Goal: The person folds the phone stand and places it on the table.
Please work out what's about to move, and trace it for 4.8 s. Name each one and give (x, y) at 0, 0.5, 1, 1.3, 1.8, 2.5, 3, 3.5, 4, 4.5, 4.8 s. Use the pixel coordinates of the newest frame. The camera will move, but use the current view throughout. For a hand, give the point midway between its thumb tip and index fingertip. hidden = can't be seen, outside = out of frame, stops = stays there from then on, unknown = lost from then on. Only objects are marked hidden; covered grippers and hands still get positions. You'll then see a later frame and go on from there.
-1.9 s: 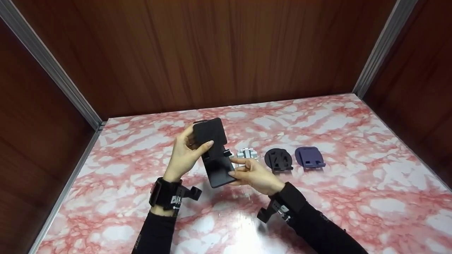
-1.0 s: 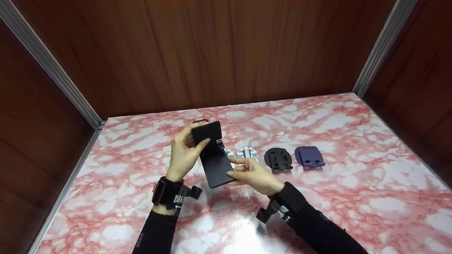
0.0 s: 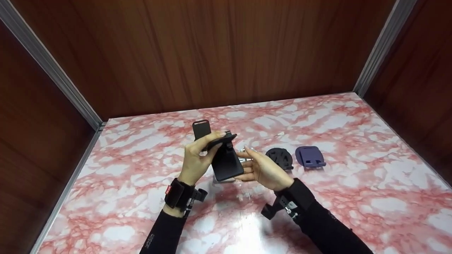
black rectangular folding phone stand: (225, 157) (229, 156) (231, 156) (233, 152) (238, 144) (237, 141) stops
left hand: (225, 138) (231, 142) (233, 143) (233, 135) (230, 137) (232, 140) stops
right hand: (243, 149) (244, 146) (244, 146) (246, 143) (248, 142) (250, 141) stops

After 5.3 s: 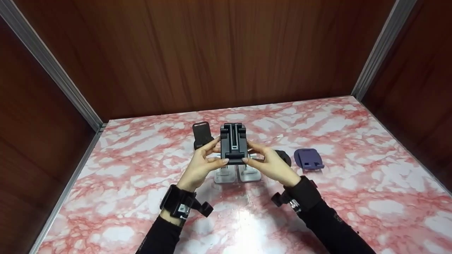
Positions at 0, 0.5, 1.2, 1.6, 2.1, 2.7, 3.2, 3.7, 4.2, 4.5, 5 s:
black rectangular folding phone stand: (234, 143) (223, 145) (202, 158) (197, 164) stops
left hand: (227, 146) (217, 149) (198, 162) (194, 166) (193, 168) (192, 172) (189, 168) (191, 155) (203, 136) (200, 128) (199, 124)
right hand: (247, 147) (249, 147) (255, 149) (258, 150) (259, 151) (259, 152) (259, 152) (259, 153) (257, 154) (254, 156) (249, 160)

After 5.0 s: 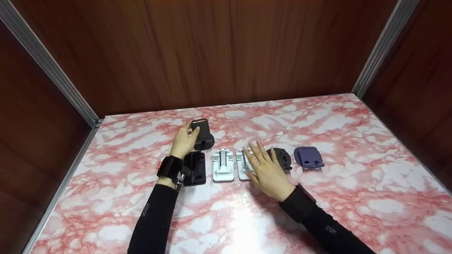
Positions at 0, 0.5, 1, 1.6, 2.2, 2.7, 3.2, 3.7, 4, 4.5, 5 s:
dark gray phone stand with round base: (202, 134) (202, 134) (200, 133) (207, 129) (230, 137) (241, 146) (247, 150) stops
left hand: (197, 121) (200, 128) (198, 128) (206, 124) (228, 131) (238, 139) (243, 144) (246, 147) (246, 149) stops
right hand: (248, 158) (243, 161) (243, 162) (245, 161) (251, 154) (253, 149) (255, 151) (256, 149) (256, 149) (258, 147) (259, 145)

